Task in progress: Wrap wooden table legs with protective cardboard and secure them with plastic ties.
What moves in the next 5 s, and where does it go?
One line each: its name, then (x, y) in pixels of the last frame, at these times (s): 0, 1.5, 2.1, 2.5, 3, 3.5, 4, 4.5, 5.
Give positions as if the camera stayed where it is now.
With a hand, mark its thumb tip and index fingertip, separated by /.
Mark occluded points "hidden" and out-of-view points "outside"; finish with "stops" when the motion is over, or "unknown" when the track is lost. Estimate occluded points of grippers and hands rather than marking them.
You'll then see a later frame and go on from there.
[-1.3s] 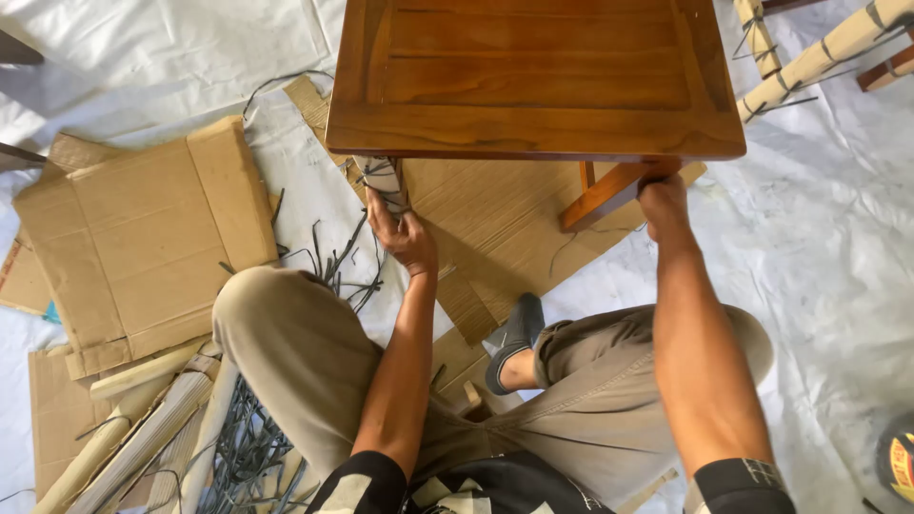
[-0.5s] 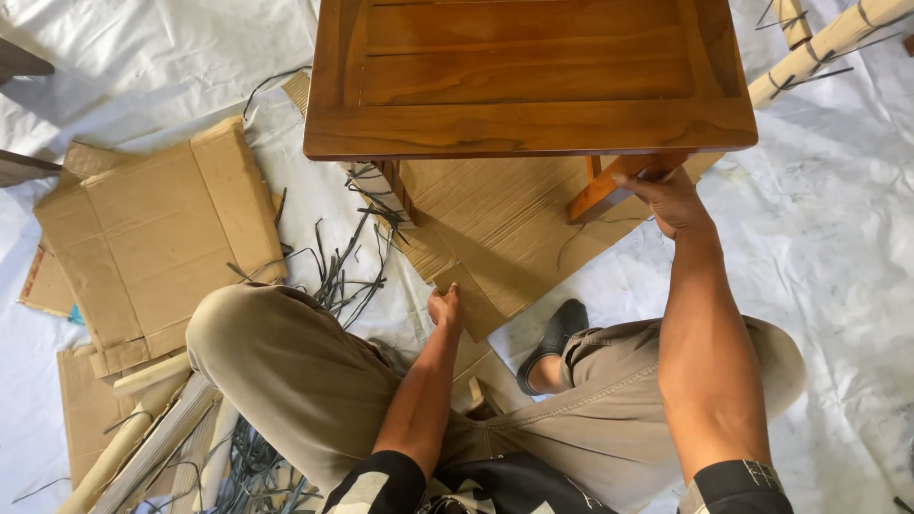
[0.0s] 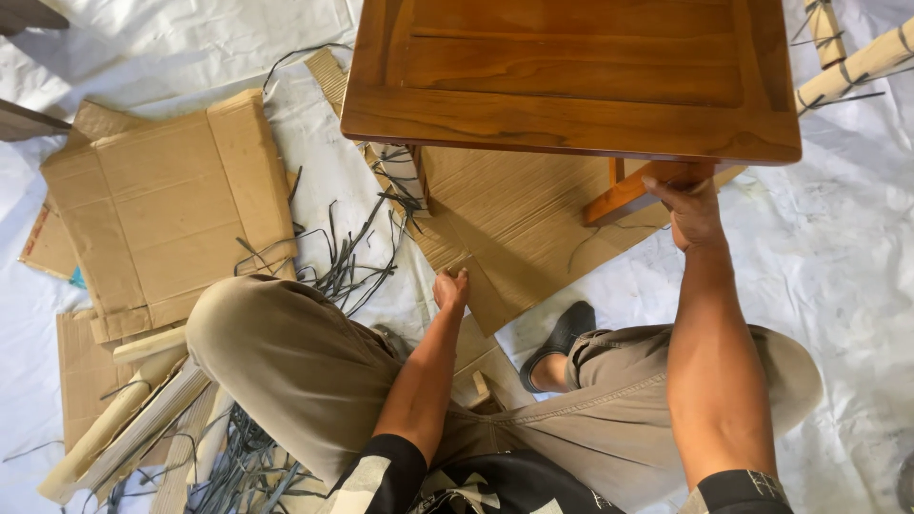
wooden table: (571, 74) (576, 85) (580, 81) (576, 84) (585, 84) (589, 81) (584, 81) (587, 75) (582, 69)
large flat cardboard sheet: (514, 214) (491, 199) (491, 199) (491, 199) (491, 199) (491, 199) (491, 199) (501, 186) (508, 186)
short black plastic tie: hidden hidden (375, 267) (372, 260) (360, 261) (375, 248) (366, 275) (356, 303) (356, 303)
left hand: (465, 270)/(456, 272) (296, 326)/(294, 343) (413, 270)/(408, 247) (356, 284)/(336, 301) (406, 257)/(399, 245) (359, 280)/(353, 290) (371, 277)/(336, 286) (475, 295)/(455, 300) (460, 289)/(458, 297)
right hand: (636, 186)/(669, 155) (650, 155)/(668, 177) (653, 153)/(671, 178) (647, 149)/(669, 172) (649, 149)/(671, 173) (652, 146)/(672, 171) (648, 145)/(673, 168) (650, 142)/(673, 167) (640, 147)/(665, 168)

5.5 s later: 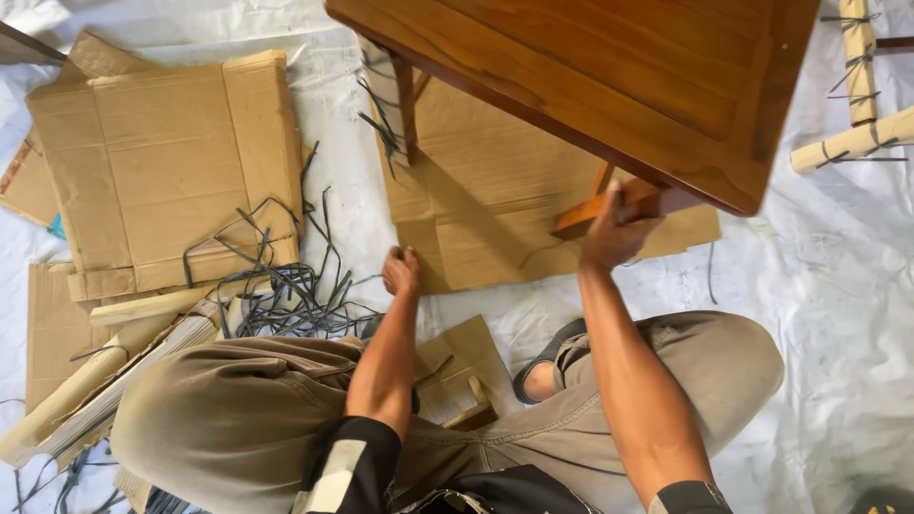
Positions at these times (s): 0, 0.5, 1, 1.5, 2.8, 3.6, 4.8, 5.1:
wooden table: (593, 71) (513, 65) (499, 60) (505, 56) (462, 35) stops
large flat cardboard sheet: (521, 171) (477, 158) (446, 134) stops
pale corrugated cardboard strip: (131, 377) (131, 377) (131, 377) (131, 377) (131, 377) (131, 377) (131, 377) (146, 404)
brown folded cardboard strip: hidden hidden hidden hidden hidden hidden (71, 425) (104, 413)
left hand: (408, 249)/(406, 254) (343, 209)/(315, 187) (431, 240)/(429, 223) (447, 271)/(447, 261) (357, 332)/(360, 325) (339, 341)/(348, 331) (176, 343)/(139, 340) (202, 346)/(184, 338)
right hand: (616, 188)/(655, 205) (461, 201)/(491, 193) (449, 205)/(483, 192) (448, 209)/(482, 195) (378, 341)/(381, 327) (365, 359)/(366, 360) (366, 350)/(367, 339) (365, 352)/(369, 342)

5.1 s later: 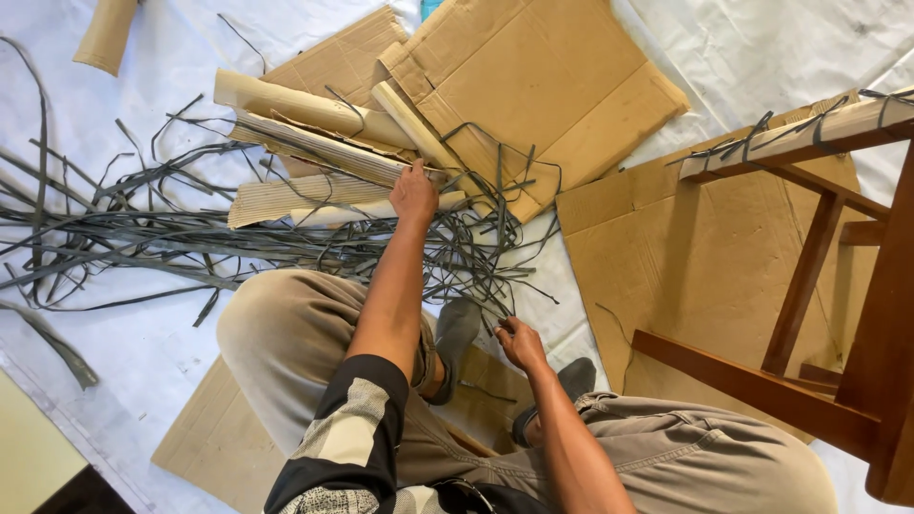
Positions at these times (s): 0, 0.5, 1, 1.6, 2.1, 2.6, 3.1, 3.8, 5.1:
pale corrugated cardboard strip: (331, 151) (382, 143) (516, 203) (527, 231) (509, 192) (613, 245) (696, 329) (777, 449) (798, 447)
brown folded cardboard strip: (328, 134) (394, 136) (514, 210) (529, 240) (528, 230) (513, 218) stops
left hand: (425, 184)/(423, 162) (461, 191)/(457, 185) (511, 282)/(514, 266) (504, 286)/(503, 280) (474, 268)/(474, 265) (527, 304)/(529, 299) (562, 344)/(565, 336) (706, 423)/(741, 404) (675, 391)/(690, 370)
right hand: (497, 330)/(500, 324) (497, 328)/(499, 321) (532, 315)/(531, 310) (537, 302)/(554, 298) (528, 308)/(552, 301) (586, 296)/(613, 287) (626, 334)/(642, 333) (676, 412)/(680, 402) (727, 402)/(749, 414)

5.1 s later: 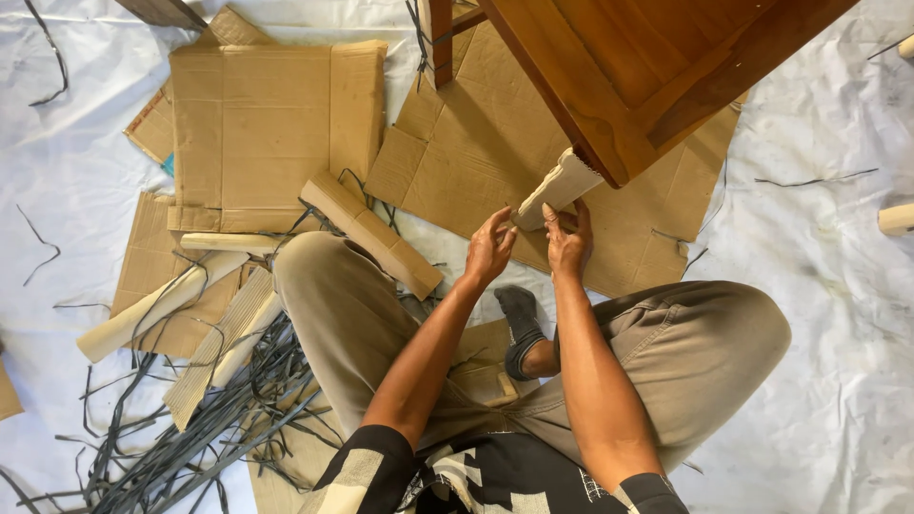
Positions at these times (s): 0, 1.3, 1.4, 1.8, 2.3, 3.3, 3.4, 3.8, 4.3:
pale corrugated cardboard strip: (558, 190) (535, 196) stops
brown folded cardboard strip: (371, 234) (364, 233) (363, 232) (375, 189) (433, 181) stops
long black plastic tie: hidden hidden hidden hidden hidden hidden hidden (387, 274) (430, 269)
left hand: (515, 231)/(511, 209) (436, 276)/(430, 274) (433, 279)/(427, 275) (430, 276)/(430, 260) (411, 289)/(403, 283) (419, 323)/(409, 318) (417, 318)/(413, 316) (370, 289)/(374, 285) (424, 285)/(420, 265)
right hand: (544, 203)/(574, 194) (477, 277)/(493, 262) (472, 279)/(486, 265) (462, 284)/(474, 270) (444, 286)/(457, 270) (422, 305)/(424, 294) (421, 304)/(426, 293) (409, 279)/(403, 256) (438, 263)/(432, 248)

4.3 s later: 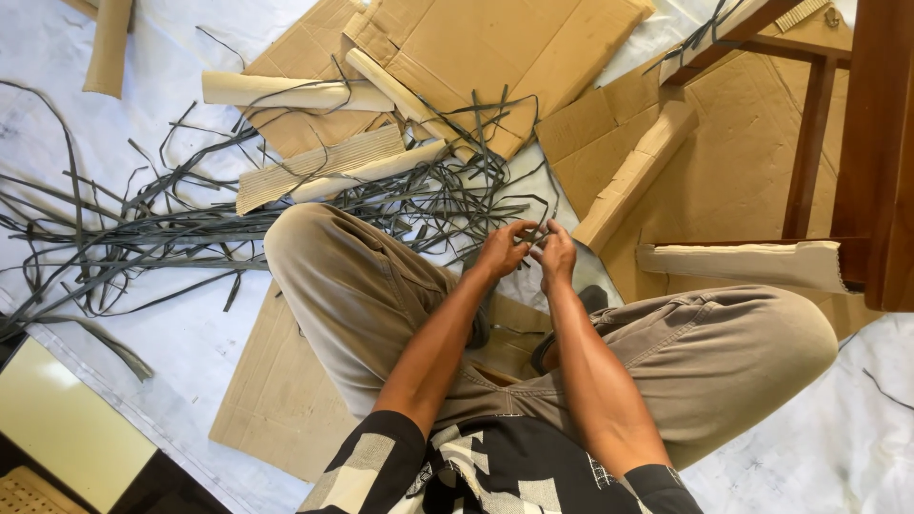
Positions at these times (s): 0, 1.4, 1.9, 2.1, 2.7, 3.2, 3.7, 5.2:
long black plastic tie: (531, 233) (539, 215) (538, 219) (524, 232) (536, 273) (549, 146) (543, 134) (543, 134)
black plastic tie: hidden hidden hidden hidden hidden hidden (477, 205) (537, 216)
left hand: (527, 246)/(537, 227) (542, 213)/(548, 218) (541, 222)/(540, 231) (526, 205)/(538, 209) (521, 208)/(508, 197) (473, 226)/(470, 209) (473, 217)/(473, 201) (539, 223)/(535, 219)
right hand: (549, 236)/(550, 218) (542, 217)/(542, 225) (551, 197)/(539, 206) (532, 206)/(518, 229) (529, 227)/(525, 234) (553, 152)/(586, 122) (530, 238)/(545, 228) (549, 211)/(549, 216)

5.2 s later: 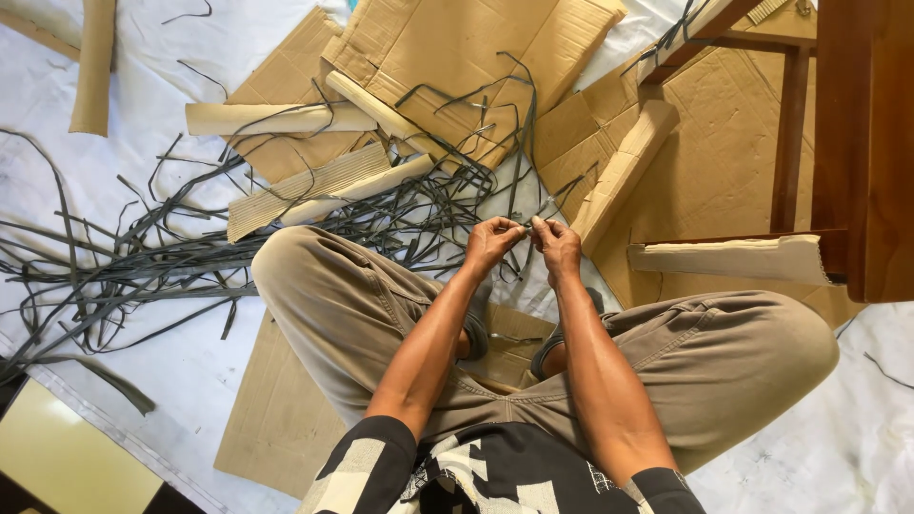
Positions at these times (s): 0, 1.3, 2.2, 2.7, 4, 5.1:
black plastic tie: (523, 224) (454, 195) (497, 268) (534, 239) (513, 256) (538, 252)
left hand: (525, 231)/(522, 227) (444, 161)/(450, 166) (452, 220)/(460, 221) (535, 284)/(542, 282) (510, 254)/(507, 236) (530, 265)/(533, 260)
right hand: (535, 218)/(535, 223) (543, 205)/(540, 215) (545, 237)/(552, 233) (525, 217)/(521, 218) (514, 262)/(519, 255) (546, 224)/(542, 226)

